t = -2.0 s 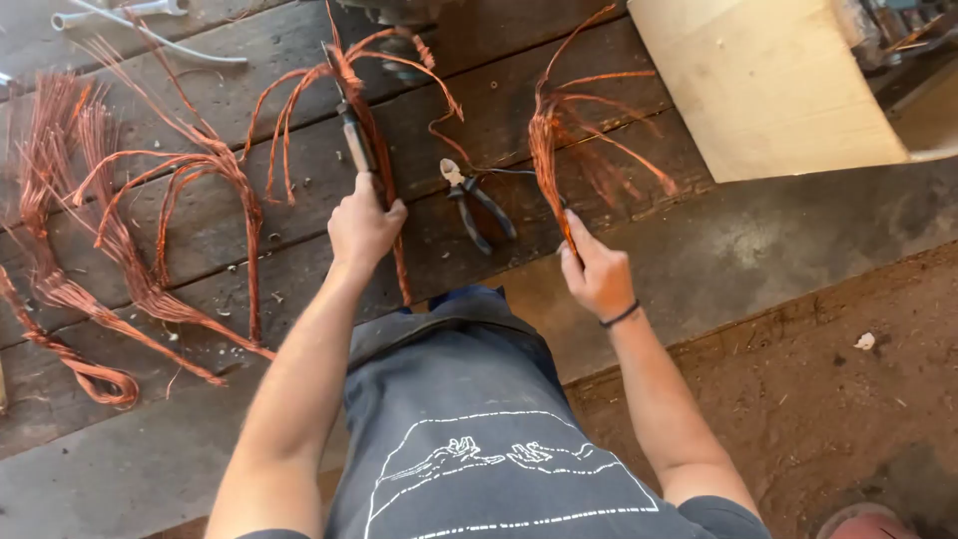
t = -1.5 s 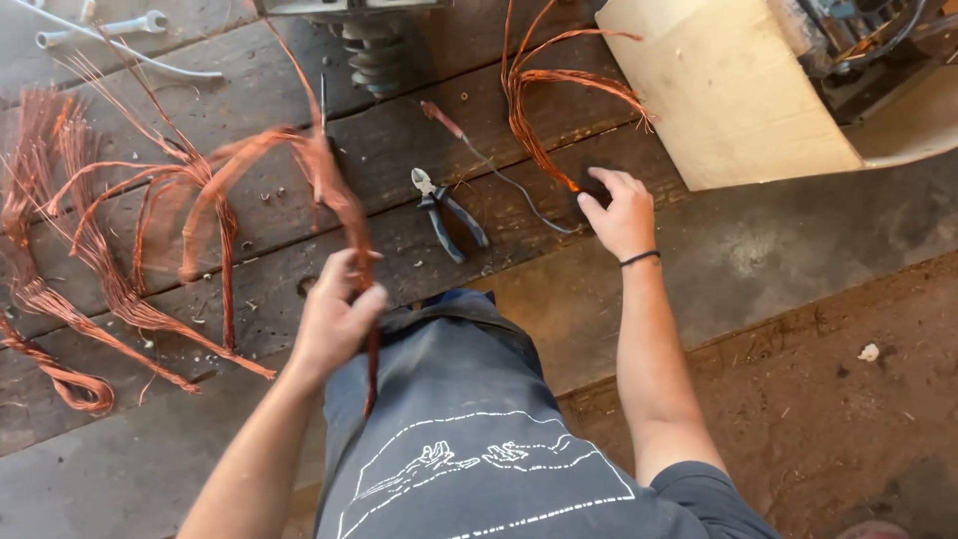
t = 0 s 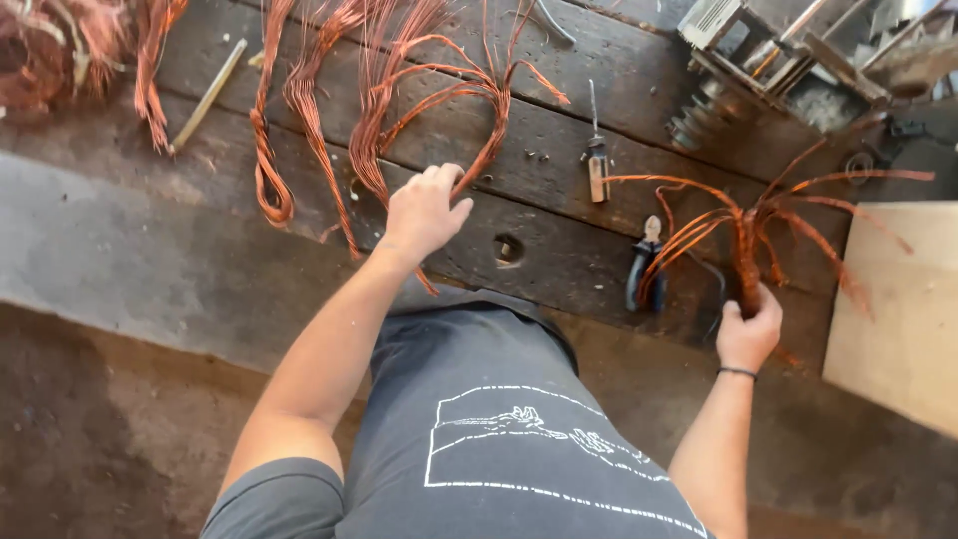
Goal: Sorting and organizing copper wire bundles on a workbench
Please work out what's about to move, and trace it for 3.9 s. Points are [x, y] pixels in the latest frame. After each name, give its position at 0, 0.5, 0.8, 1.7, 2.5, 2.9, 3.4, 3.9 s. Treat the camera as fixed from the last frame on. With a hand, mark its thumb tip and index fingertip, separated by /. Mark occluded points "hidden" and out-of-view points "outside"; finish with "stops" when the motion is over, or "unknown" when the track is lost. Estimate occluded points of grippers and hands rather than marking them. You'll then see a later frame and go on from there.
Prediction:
partly branched copper wire bundle: [491, 108] [514, 122] [606, 228] [485, 237] [468, 235] [470, 237] [477, 237] [489, 208]
left hand: [468, 203]/[457, 181] [454, 197]/[464, 171] [473, 247]/[494, 230] [499, 262]/[509, 233] [484, 273]/[492, 282] [487, 267]/[498, 272] [491, 261]/[509, 256] [511, 252]/[533, 255]
right hand: [736, 304]/[756, 284] [645, 314]/[656, 301] [548, 247]/[543, 203] [465, 295]/[481, 292] [485, 256]/[490, 249] [485, 250]/[488, 238] [511, 246]/[510, 232] [523, 282]/[531, 274]

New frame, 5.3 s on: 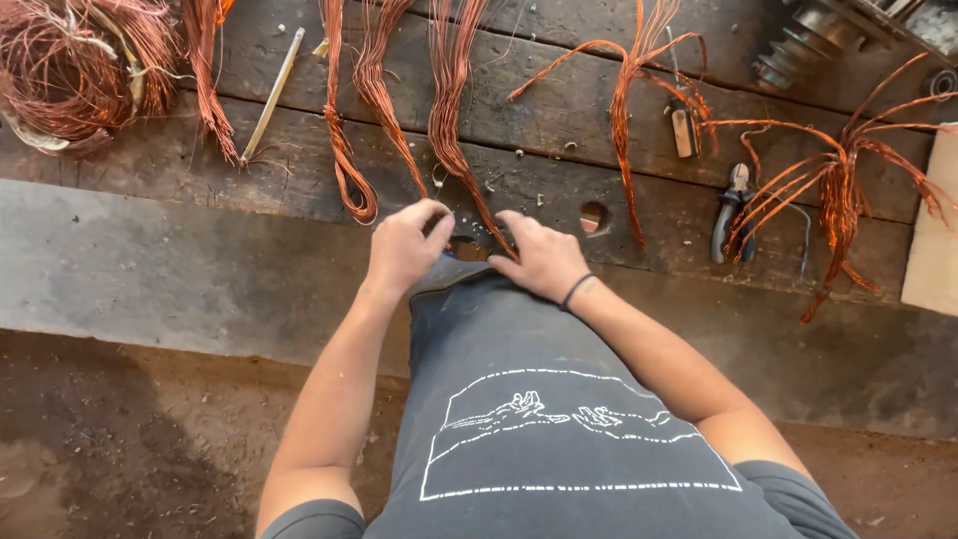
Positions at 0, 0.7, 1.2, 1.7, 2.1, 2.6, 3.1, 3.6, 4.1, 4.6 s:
fanned copper wire bundle with twisted stem: [445, 127] [458, 120] [457, 132] [468, 146] [468, 128] [453, 129] [471, 136] [448, 153] [415, 143] [430, 140]
left hand: [450, 222]/[450, 212] [486, 261]/[478, 254] [518, 287]/[509, 278] [500, 201]/[501, 186] [474, 123]/[508, 146] [459, 135]/[497, 160] [488, 154]/[521, 189] [476, 182]/[517, 199] [445, 167]/[485, 187] [452, 170]/[496, 190]
right hand: [491, 261]/[498, 213] [507, 255]/[501, 238] [508, 258]/[493, 242] [522, 271]/[512, 253] [539, 271]/[526, 268] [603, 268]/[611, 249] [613, 274]/[608, 277] [609, 236]/[609, 244] [603, 256]/[646, 223] [582, 267]/[581, 259]

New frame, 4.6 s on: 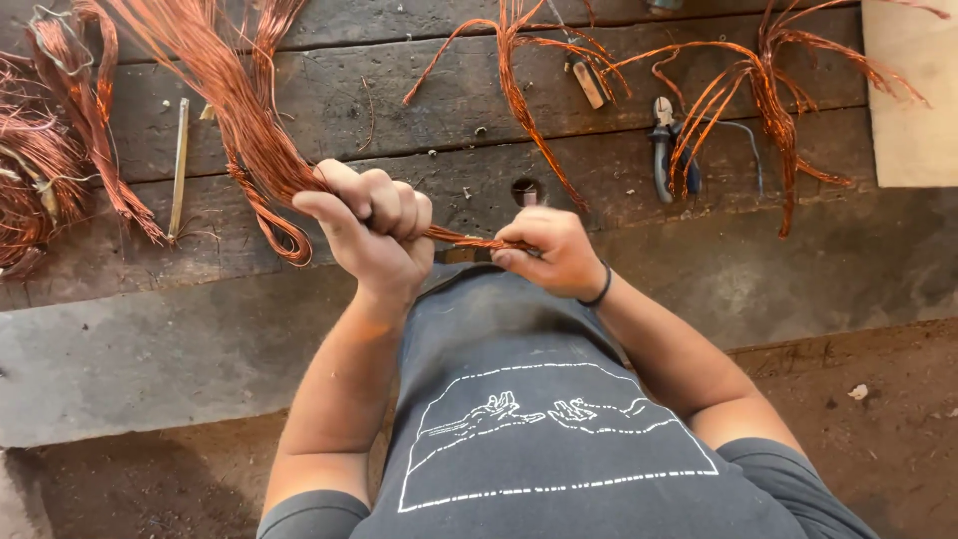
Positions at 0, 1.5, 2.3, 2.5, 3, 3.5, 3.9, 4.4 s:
fanned copper wire bundle with twisted stem: [292, 177] [542, 165] [519, 205] stops
left hand: [299, 203]/[359, 209] [535, 239]/[542, 236] [533, 265]/[542, 253] [533, 253]/[538, 252] [531, 255]/[533, 244] [538, 257]/[539, 250] [531, 253]/[536, 245] [530, 249]/[535, 244]
right hand: [493, 254]/[494, 246] [530, 211]/[533, 205] [561, 236]/[556, 223] [572, 232]/[565, 218] [574, 222]/[572, 203] [560, 224]/[554, 200] [571, 210]/[564, 202] [588, 211]/[574, 194]

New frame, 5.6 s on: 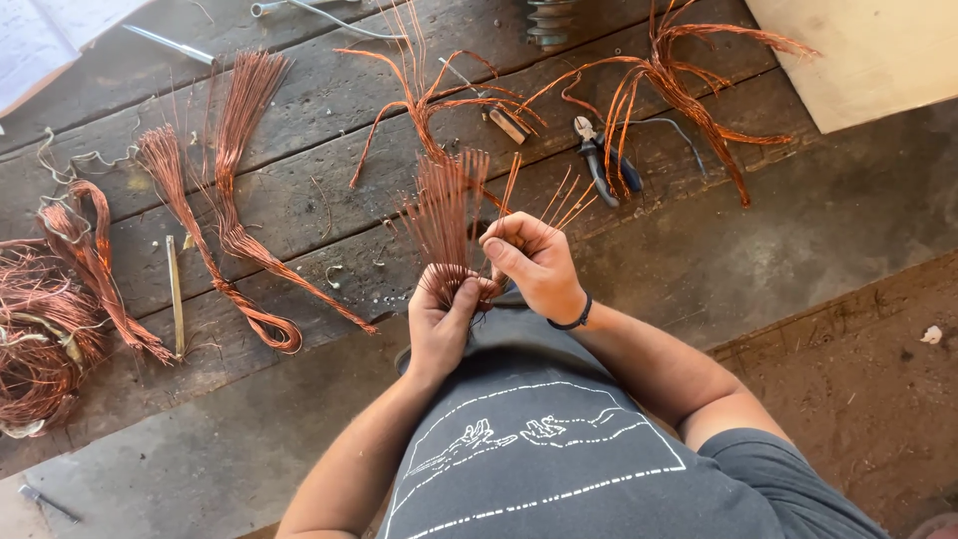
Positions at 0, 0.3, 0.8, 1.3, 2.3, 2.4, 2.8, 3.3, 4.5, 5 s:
fanned copper wire bundle with twisted stem: [449, 252] [447, 248] [445, 256] [438, 258] [476, 255] [474, 256] [459, 248] [513, 315] [607, 188] [531, 223]
left hand: [476, 281]/[477, 277] [471, 275]/[473, 272] [472, 283]/[473, 278] [458, 280]/[462, 277] [497, 286]/[495, 291] [497, 285]/[496, 287] [489, 270]/[494, 264] [487, 327]/[519, 308] unknown
right hand: [487, 245]/[484, 238] [507, 228]/[497, 232] [471, 260]/[471, 250] [475, 263]/[476, 263] [549, 214]/[520, 248] [581, 197]/[548, 232] [552, 260]/[554, 242] [552, 318]/[538, 325] [719, 258]/[704, 254] [649, 241]/[670, 283]

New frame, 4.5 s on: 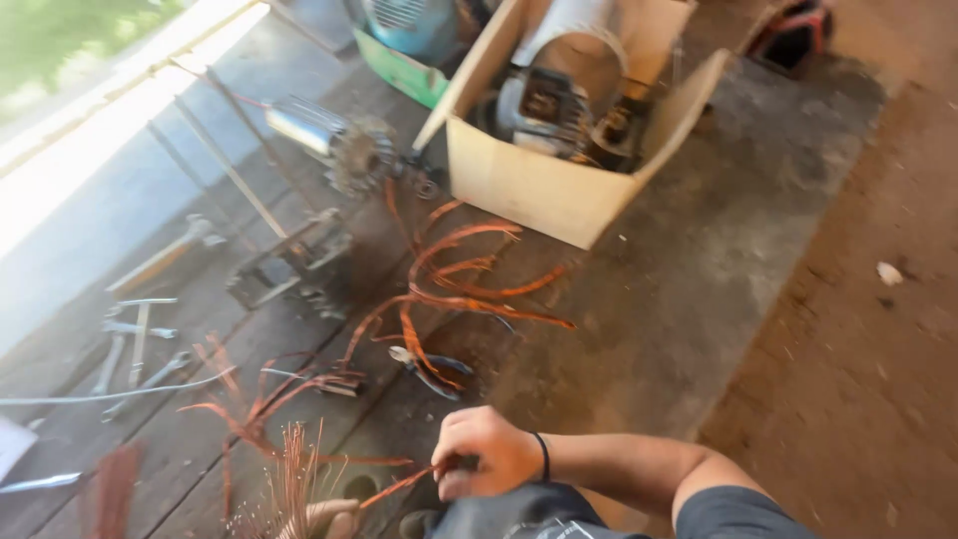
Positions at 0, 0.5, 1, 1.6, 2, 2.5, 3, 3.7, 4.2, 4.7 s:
fanned copper wire bundle with twisted stem: [304, 494] [287, 534] [185, 516] [186, 506] [229, 502] [264, 494] [277, 507] [268, 513] [257, 509] [251, 507]
right hand: [439, 485]/[442, 476] [387, 495]/[435, 512] outside [296, 519]/outside [362, 522]/outside [255, 522]/[254, 499] [265, 519]/[271, 513] [289, 507]/[290, 506] [303, 508]/[302, 493] [301, 516]/[291, 482]

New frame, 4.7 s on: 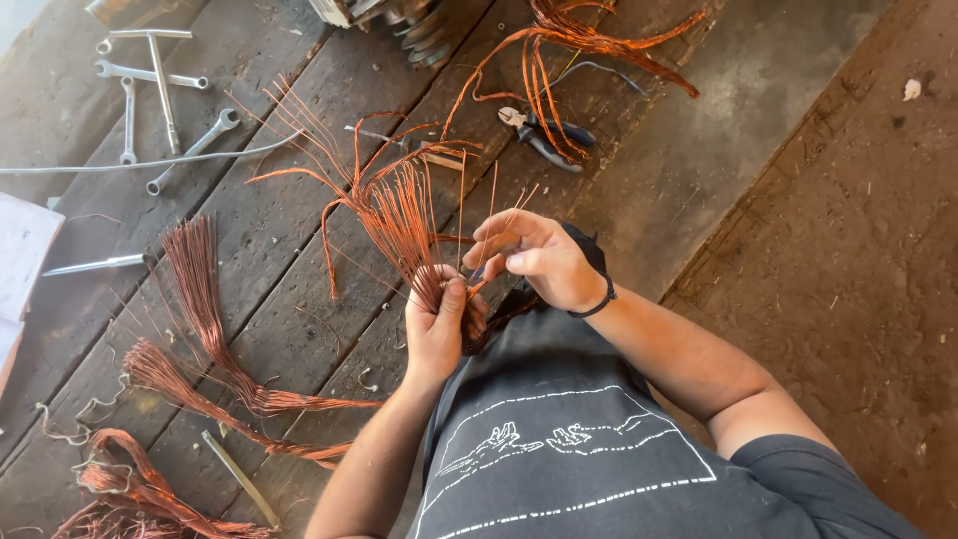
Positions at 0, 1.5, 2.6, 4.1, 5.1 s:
fanned copper wire bundle with twisted stem: [424, 266] [433, 280] [451, 281] [451, 279] [480, 260]
left hand: [455, 281]/[460, 279] [465, 292]/[481, 286] [477, 297]/[495, 289] [476, 291]/[495, 282] [477, 285]/[478, 283]
right hand: [506, 264]/[476, 235] [495, 255]/[489, 250] [471, 279]/[468, 270] [474, 260]/[473, 253] [525, 270]/[517, 274]

